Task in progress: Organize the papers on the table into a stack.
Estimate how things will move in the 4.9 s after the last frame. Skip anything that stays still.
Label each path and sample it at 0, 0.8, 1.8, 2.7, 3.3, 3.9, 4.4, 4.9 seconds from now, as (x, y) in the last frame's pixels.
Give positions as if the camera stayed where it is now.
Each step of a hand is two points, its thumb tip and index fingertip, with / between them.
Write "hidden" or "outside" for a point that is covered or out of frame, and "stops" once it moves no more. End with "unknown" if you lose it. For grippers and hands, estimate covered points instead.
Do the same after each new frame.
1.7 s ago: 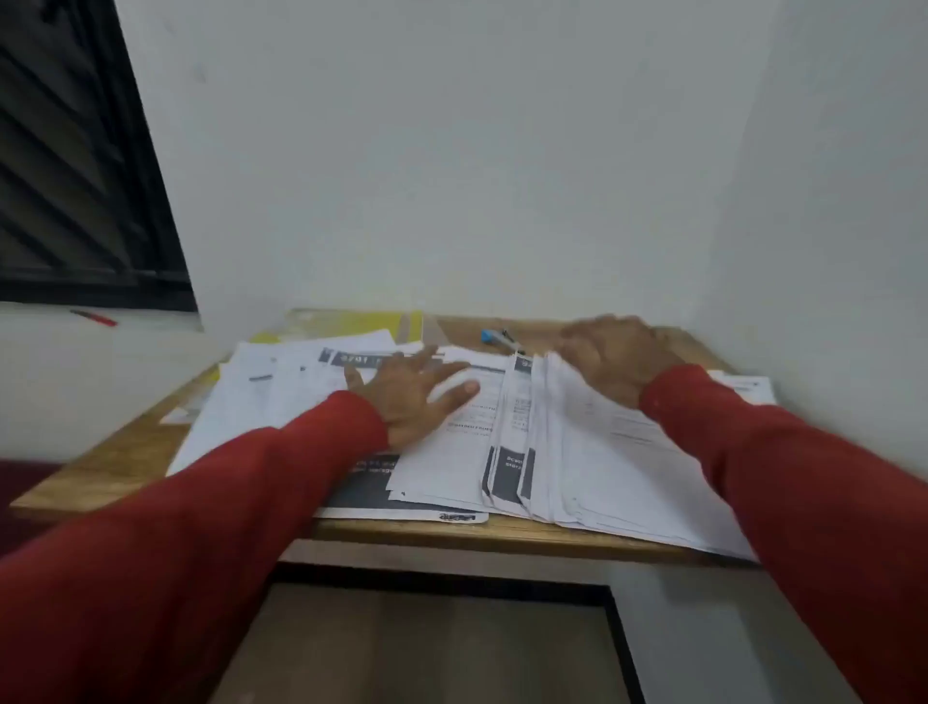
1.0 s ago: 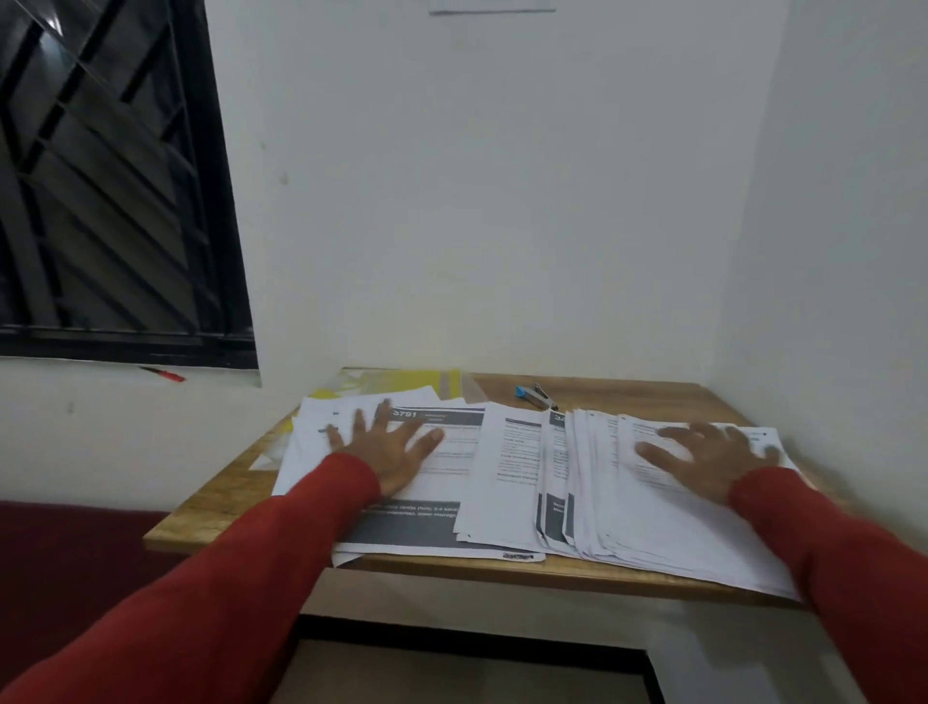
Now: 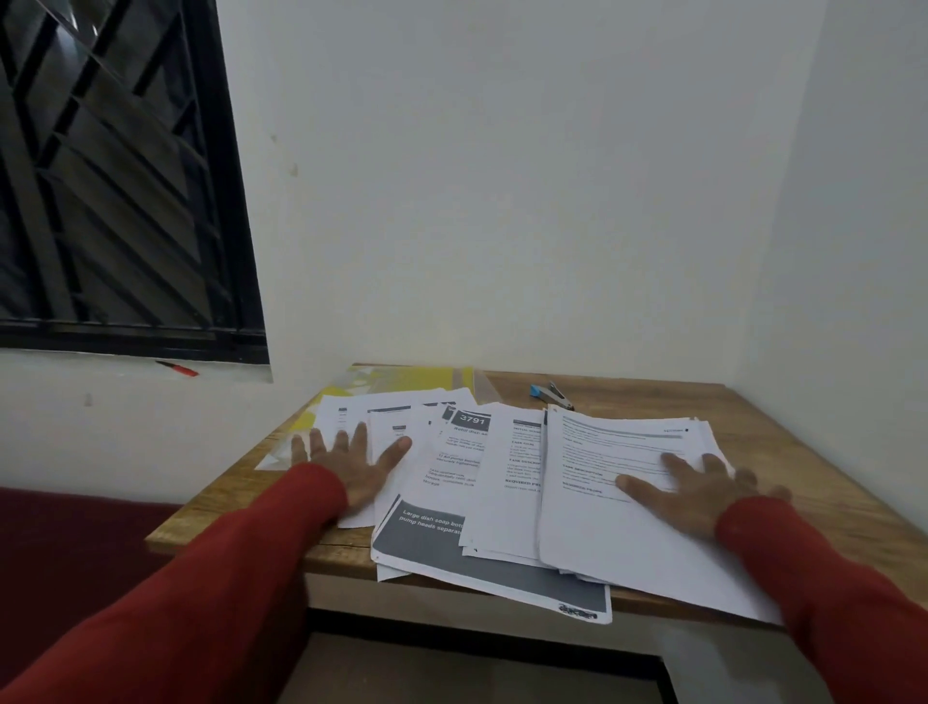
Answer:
stack of printed papers: (522, 496) (522, 498) (571, 355) (582, 336) (585, 369) (582, 354) (549, 375) (551, 370)
few white sheets with grey header stripe: (638, 501) (552, 496) (570, 359) (585, 336) (585, 369) (581, 354) (552, 375) (556, 370)
left hand: (407, 437)/(362, 417) (451, 430)/(396, 422) (511, 323)/(490, 293) (520, 311)/(492, 293) (521, 372)/(510, 353) (526, 382)/(514, 364) (504, 390)/(496, 376) (503, 385)/(503, 367)
right hand: (621, 474)/(663, 451) (573, 478)/(632, 466) (630, 345)/(647, 318) (658, 312)/(676, 285) (648, 384)/(654, 357) (649, 396)/(639, 374) (610, 406)/(610, 377) (621, 391)/(625, 371)

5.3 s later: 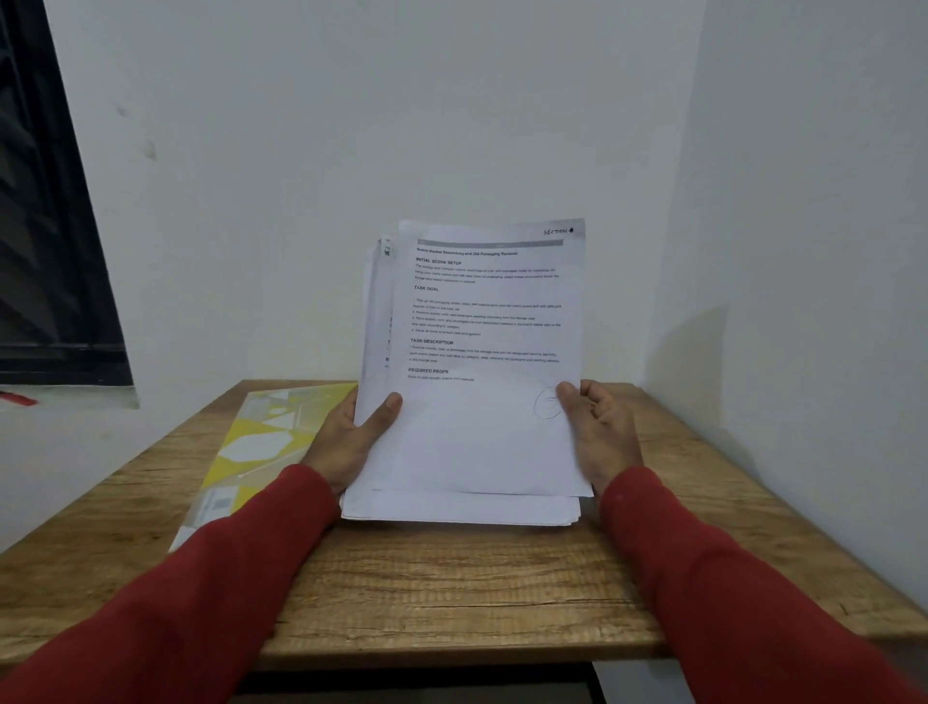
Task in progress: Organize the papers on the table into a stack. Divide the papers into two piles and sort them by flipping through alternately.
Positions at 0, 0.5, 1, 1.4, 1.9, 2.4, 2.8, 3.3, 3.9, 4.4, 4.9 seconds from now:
stack of printed papers: (457, 389) (441, 386) (445, 401) (447, 404) (451, 391) (439, 387) (425, 391) (414, 372) (399, 387) (406, 356) (436, 375)
few white sheets with grey header stripe: (490, 360) (628, 324) (453, 409) (467, 395) (650, 321) (595, 352) (593, 433) (568, 491) (568, 491) (568, 491) hidden
white sheet with grey header stripe: hidden hidden hidden hidden (459, 392) (448, 389) (429, 396) (420, 373) (504, 359) (588, 459) (594, 476)
white sheet with thin dark header bar: hidden hidden hidden hidden hidden hidden hidden hidden (393, 381) (409, 361) (438, 376)
left hand: (405, 389)/(402, 383) (386, 394)/(382, 381) (399, 411)/(400, 394) (401, 408)/(394, 386) (391, 399)/(382, 384) (384, 394)/(375, 383) (375, 396)/(363, 385) (358, 384)/(347, 376) (390, 390)/(389, 377) (353, 371)/(348, 359) (377, 386)/(374, 371)
right hand: (557, 387)/(547, 394) (657, 383)/(639, 393) (527, 411)/(524, 414) (544, 402)/(546, 402) (664, 387)/(672, 384) (637, 396)/(643, 381) (666, 437)/(663, 422) (646, 420)/(661, 398) (572, 380)/(566, 384) (644, 442)/(629, 412) (598, 375)/(603, 390)

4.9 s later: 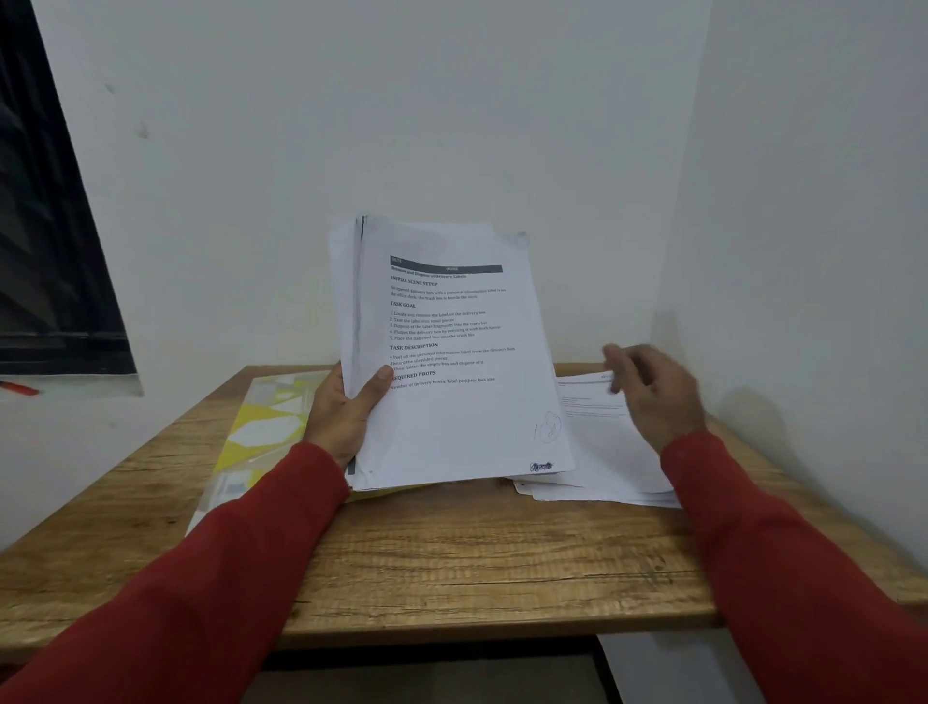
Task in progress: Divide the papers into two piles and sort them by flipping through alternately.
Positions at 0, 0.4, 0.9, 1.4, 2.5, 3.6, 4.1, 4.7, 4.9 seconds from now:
stack of printed papers: (447, 356) (466, 361) (338, 372) (207, 364) (350, 388) (280, 405) (270, 399) (335, 384) (324, 392)
white sheet with thin dark header bar: (452, 356) (475, 362) (474, 381) (390, 492) (388, 612) stops
white sheet with grey header stripe: hidden hidden (319, 369) (157, 374) (581, 392) (617, 475) stops
bunch of white sheets with grey header stripe: hidden hidden hidden hidden (346, 399) (326, 385) (314, 386) (621, 231) (415, 286)
left hand: (387, 368)/(384, 353) (400, 374)/(399, 356) (288, 370)/(290, 368) (94, 378)/(108, 364) (268, 400)/(269, 388) (271, 403)/(269, 387) (251, 387)/(264, 382) (248, 391)/(251, 381) (247, 390)/(252, 379)
right hand: (611, 354)/(615, 369) (548, 389)/(567, 383) (552, 399)/(550, 409) (491, 443)/(495, 436) (643, 392)/(636, 399) (485, 377)/(482, 382) (465, 394)/(484, 377) (640, 312)/(654, 313) (531, 357)/(538, 354)

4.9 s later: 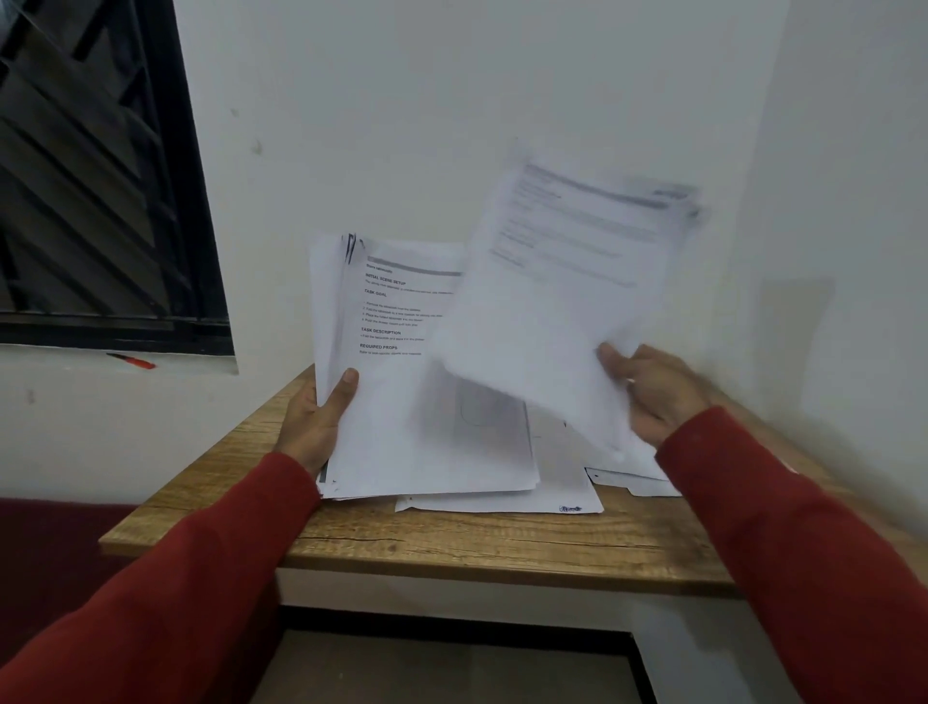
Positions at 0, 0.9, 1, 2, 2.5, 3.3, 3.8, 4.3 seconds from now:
stack of printed papers: (413, 375) (352, 364) (366, 365) (424, 369) (430, 369) (490, 354) (389, 361) (356, 345)
bunch of white sheets with grey header stripe: (568, 290) (464, 369) (472, 359) (679, 433) (694, 441) stops
bunch of sheets with wide dark bands: hidden hidden hidden (430, 369) (435, 369) (492, 354) (513, 309) (465, 301)
left hand: (355, 368)/(356, 360) (356, 369)/(359, 360) (359, 372)/(361, 364) (361, 376)/(362, 366) (363, 375)/(365, 365) (439, 373)/(436, 363) (367, 374)/(368, 362) (358, 355)/(359, 349)
right hand: (593, 355)/(599, 352) (523, 391)/(520, 383) (533, 385)/(533, 377) (733, 449)/(745, 409) (676, 390)/(696, 354) (555, 374)/(570, 358) (576, 345)/(566, 353) (539, 333)/(529, 339)

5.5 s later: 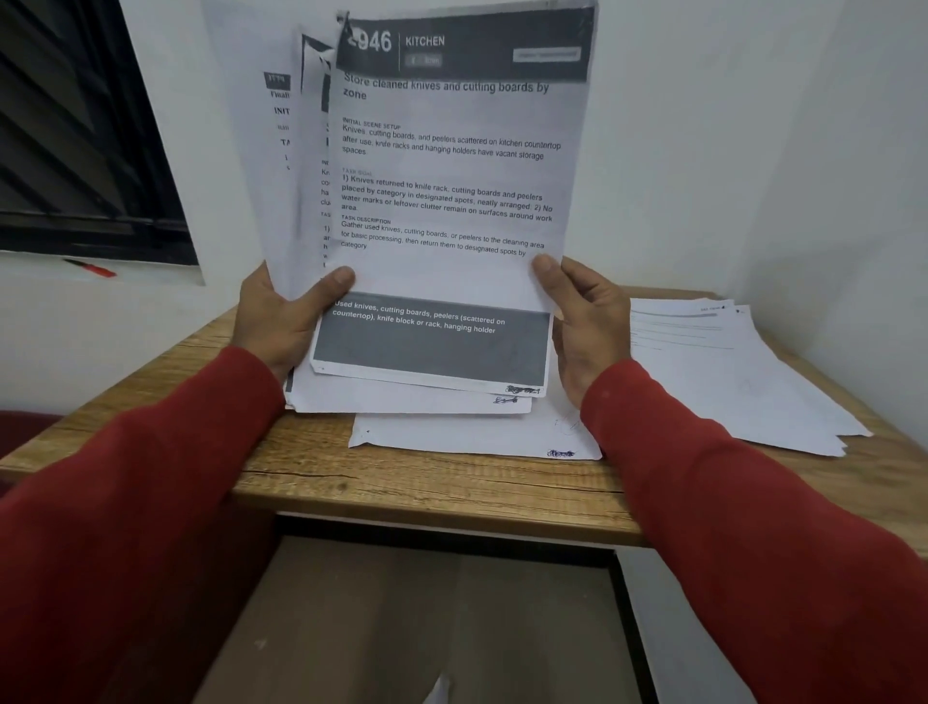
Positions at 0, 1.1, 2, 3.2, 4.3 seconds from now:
stack of printed papers: (312, 232) (390, 279) (336, 257) (313, 277) (334, 254)
bunch of sheets with wide dark bands: (447, 210) (540, 196) (472, 260) (451, 289) (488, 253)
left hand: (349, 273)/(336, 254) (348, 279)/(342, 265) (345, 270)/(351, 263) (342, 298)/(347, 274) (352, 280)/(353, 271)
right hand: (534, 268)/(526, 262) (559, 266)/(555, 264) (534, 287)/(530, 281) (514, 304)/(512, 289) (546, 282)/(553, 268)

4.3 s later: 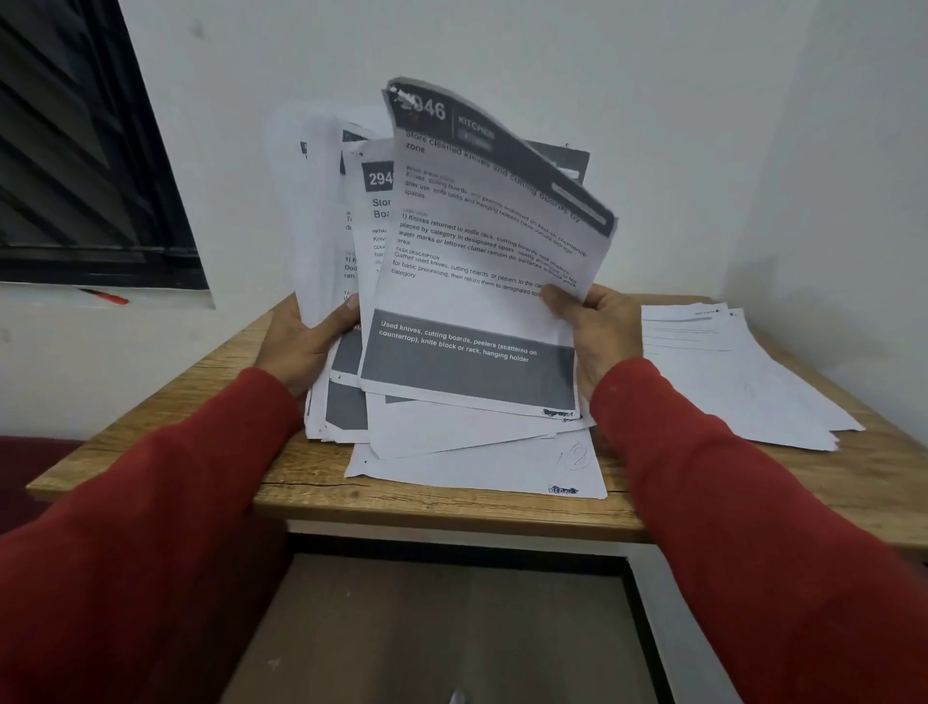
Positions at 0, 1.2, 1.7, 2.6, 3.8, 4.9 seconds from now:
stack of printed papers: (341, 276) (316, 274) (395, 283) (324, 274) (396, 282) (213, 320)
bunch of sheets with wide dark bands: (486, 269) (458, 302) (558, 232) (469, 294) (560, 232) (270, 473)
left hand: (358, 299)/(358, 290) (352, 311)/(352, 295) (348, 292)/(344, 281) (347, 295)/(346, 288) (336, 290)/(330, 283) (103, 318)/(97, 307)
right hand: (542, 294)/(548, 281) (516, 319)/(516, 307) (595, 274)/(615, 265) (523, 315)/(524, 303) (571, 295)/(578, 289) (375, 343)/(384, 348)

